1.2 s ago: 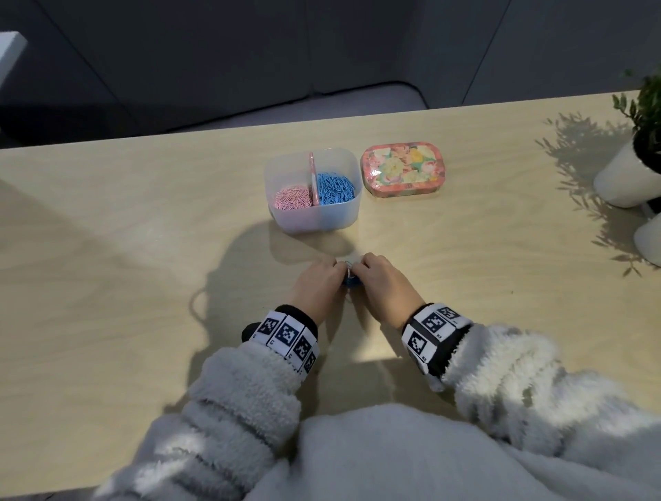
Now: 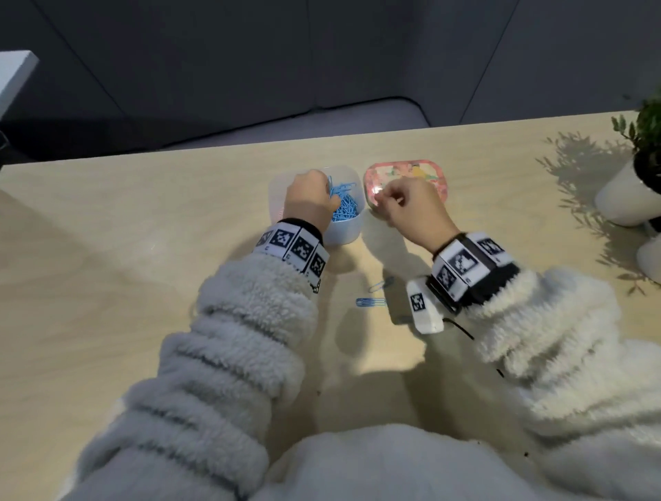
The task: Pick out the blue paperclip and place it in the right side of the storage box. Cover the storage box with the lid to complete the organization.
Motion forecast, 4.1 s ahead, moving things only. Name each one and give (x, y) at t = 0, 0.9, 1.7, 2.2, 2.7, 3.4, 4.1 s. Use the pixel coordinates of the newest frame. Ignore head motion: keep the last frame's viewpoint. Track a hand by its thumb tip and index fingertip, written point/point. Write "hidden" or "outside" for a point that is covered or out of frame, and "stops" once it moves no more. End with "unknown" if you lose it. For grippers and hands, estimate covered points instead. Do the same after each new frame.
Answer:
floral pink lid: (406, 182) (406, 182) (406, 182) (406, 182) (403, 184) (366, 165) (316, 192)
left hand: (335, 196)/(328, 204) (363, 302)/(354, 297) (317, 193)/(318, 188) (274, 202)/(269, 186) (271, 205)/(266, 187) (273, 205)/(267, 189) (283, 202)/(280, 181)
right hand: (387, 201)/(376, 209) (389, 291)/(379, 280) (403, 299)/(396, 300) (345, 201)/(341, 192) (413, 192)/(446, 174) (395, 161)/(402, 130) (330, 180)/(350, 170)

